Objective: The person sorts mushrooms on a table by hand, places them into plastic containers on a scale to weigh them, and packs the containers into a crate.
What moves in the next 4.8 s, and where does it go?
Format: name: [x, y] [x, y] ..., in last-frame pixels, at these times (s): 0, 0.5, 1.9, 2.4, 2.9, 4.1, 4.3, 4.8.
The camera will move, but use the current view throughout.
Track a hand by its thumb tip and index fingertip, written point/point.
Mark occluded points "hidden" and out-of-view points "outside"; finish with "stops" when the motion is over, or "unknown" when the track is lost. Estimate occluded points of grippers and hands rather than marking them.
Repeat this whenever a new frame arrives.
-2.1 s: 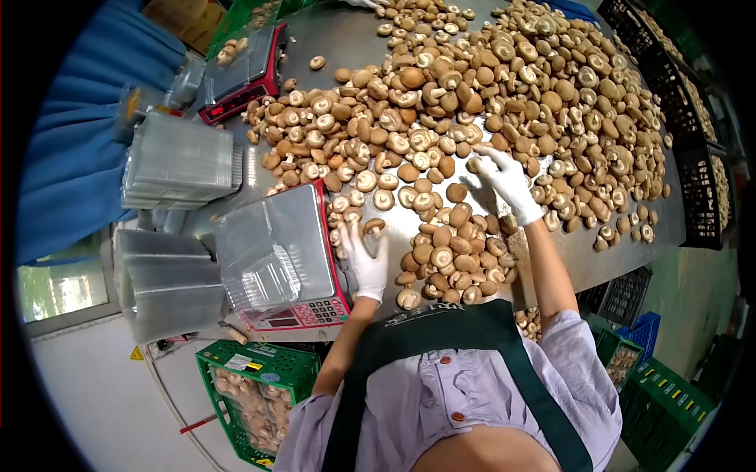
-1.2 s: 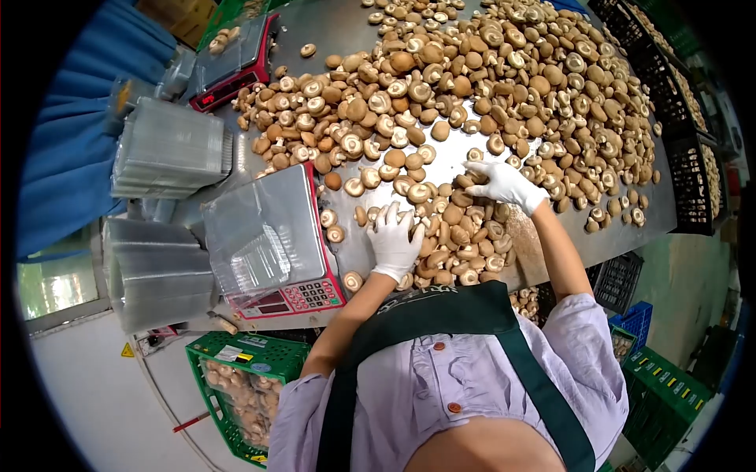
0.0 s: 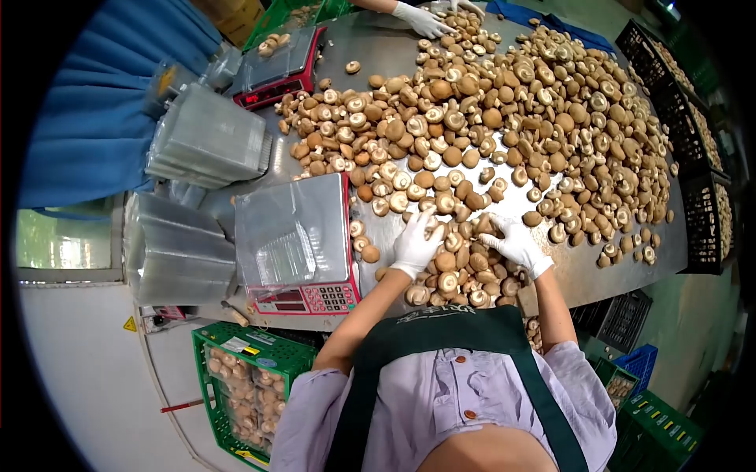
handful of shiitake mushrooms: hidden hidden hidden [407, 211] [410, 255] [406, 253] [398, 256] [272, 254]
left hand: [440, 230]/[435, 212] [416, 178]/[392, 157] [429, 181]/[417, 158] [404, 205]/[414, 198] [413, 230]/[435, 220] [381, 225]/[417, 221] [366, 232]/[407, 226] [240, 264]/[259, 222]
right hand: [482, 237]/[488, 214] [448, 175]/[458, 147] [450, 182]/[449, 177] [510, 177]/[507, 175] [434, 205]/[433, 191] [471, 233]/[473, 209] [462, 274]/[463, 239] [496, 215]/[498, 201]

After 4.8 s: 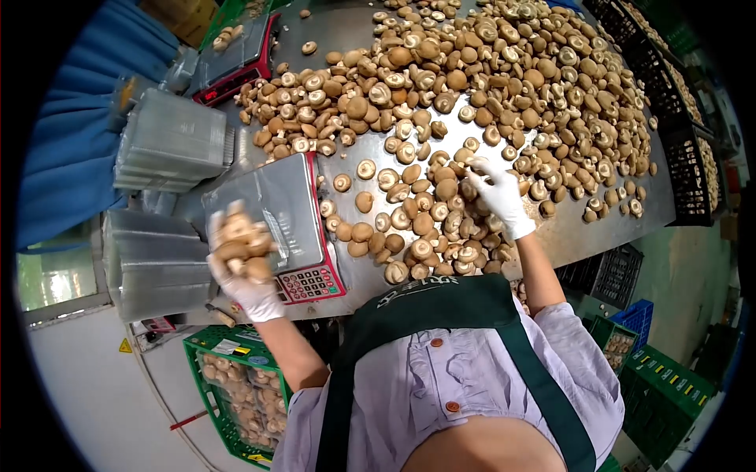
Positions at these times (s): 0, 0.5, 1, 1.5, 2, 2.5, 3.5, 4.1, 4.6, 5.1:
small heap of shiitake mushrooms: [446, 224] [446, 224] [446, 224] [482, 252] [534, 284] [540, 300] hidden hidden hidden hidden
small bunch of shiitake mushrooms: hidden hidden hidden hidden hidden [410, 191] [429, 168] [513, 234] [550, 302] hidden
left hand: [205, 259]/[220, 213] [250, 236]/[236, 224] [391, 249]/[355, 223] [450, 258]/[439, 222] [518, 290]/[533, 260] [500, 221]/[505, 200] [423, 153]/[411, 127] [506, 242]/[499, 205] [528, 311]/[542, 284] [435, 272]/[435, 238]
right hand: [470, 175]/[471, 161] [507, 197]/[508, 189] [447, 153]/[446, 136] [461, 213]/[456, 198] [542, 279]/[540, 263] [582, 258]/[582, 249] [413, 139]/[420, 125] [497, 217]/[498, 206] [540, 294]/[542, 285] [560, 237]/[573, 223]

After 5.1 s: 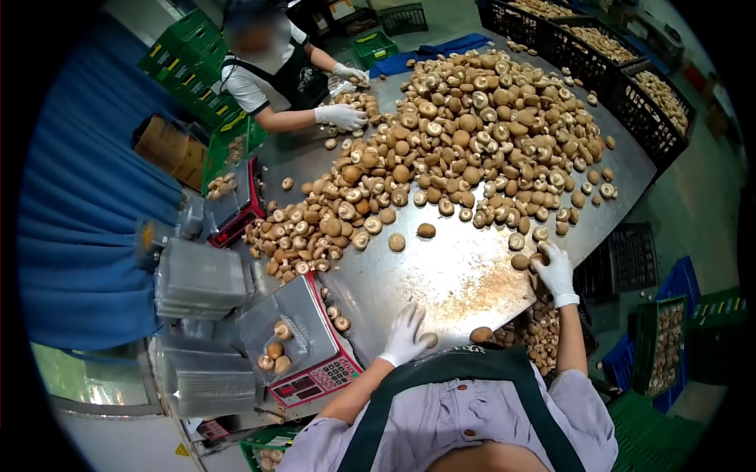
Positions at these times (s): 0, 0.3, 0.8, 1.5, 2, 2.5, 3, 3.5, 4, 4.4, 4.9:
brown-capped mushroom: [481, 335] [481, 335] [493, 331] [467, 293] [473, 294] [501, 283] [528, 296] hidden hidden hidden hidden
few small shiitake mushrooms: [528, 261] [521, 261] [526, 266] [530, 266] [509, 248] [520, 279] [542, 297] hidden hidden hidden hidden
left hand: [432, 337]/[423, 310] [451, 347]/[453, 320] [492, 341]/[502, 322] [465, 305]/[462, 281] [471, 304]/[473, 287] [499, 290]/[502, 274] [525, 308]/[533, 285] [515, 293]/[521, 283] [430, 282]/[421, 267] stops
right hand: [534, 263]/[542, 244] [520, 264]/[530, 247] [533, 276]/[543, 256] [535, 273]/[548, 259] [504, 260]/[516, 235] [513, 286]/[527, 266] [536, 305]/[547, 284] [552, 294]/[556, 285] [475, 228]/[482, 205] [455, 226]/[463, 214] [446, 225]/[447, 223]

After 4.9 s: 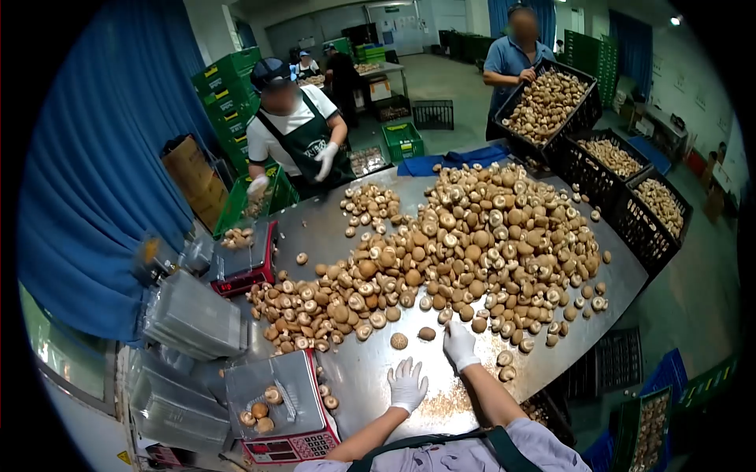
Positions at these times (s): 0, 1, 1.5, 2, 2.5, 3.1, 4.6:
left hand: [426, 380]/[419, 364] [425, 379]/[419, 365] [426, 380]/[420, 364] [425, 380]/[420, 365] [428, 383]/[423, 368] [558, 369]/[567, 352] [559, 366]/[567, 347]
right hand: [446, 330]/[447, 328] [559, 414]/[565, 410] [558, 351]/[565, 346] [573, 325]/[583, 322] [593, 301]/[603, 299] [611, 266]/[614, 261] [605, 262]/[604, 255]

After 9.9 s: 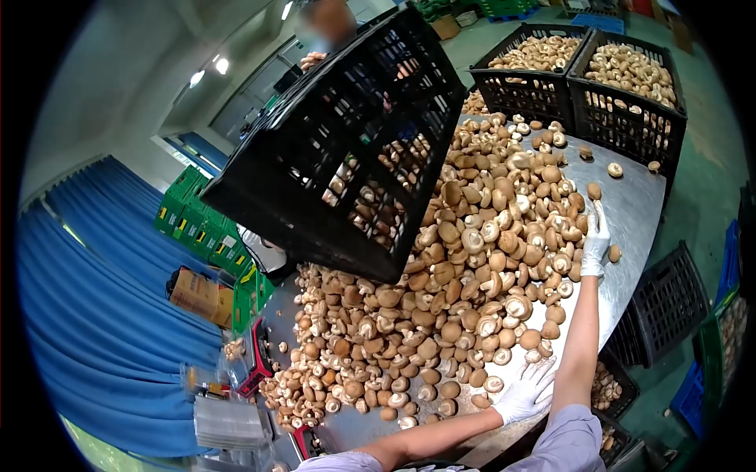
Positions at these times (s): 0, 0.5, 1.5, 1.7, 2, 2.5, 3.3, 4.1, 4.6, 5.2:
tan mushrooms: hidden hidden [544, 338] [544, 338] [544, 338] [544, 338] [523, 340] [478, 366] hidden hidden
left hand: [549, 394]/[556, 367] [551, 394]/[557, 368] [475, 436]/[484, 421] [458, 447]/[465, 435] [455, 447]/[462, 435] [455, 447]/[462, 436] [393, 459]/[381, 443] [391, 452]/[379, 436] stops
right hand: [591, 214]/[596, 203] [592, 226]/[595, 217] [540, 351]/[556, 335] [526, 366]/[542, 350] [527, 362]/[543, 345] [525, 363]/[544, 348] [490, 365]/[497, 350] [460, 378]/[458, 364] [569, 436]/[577, 442] [437, 418]/[439, 417]

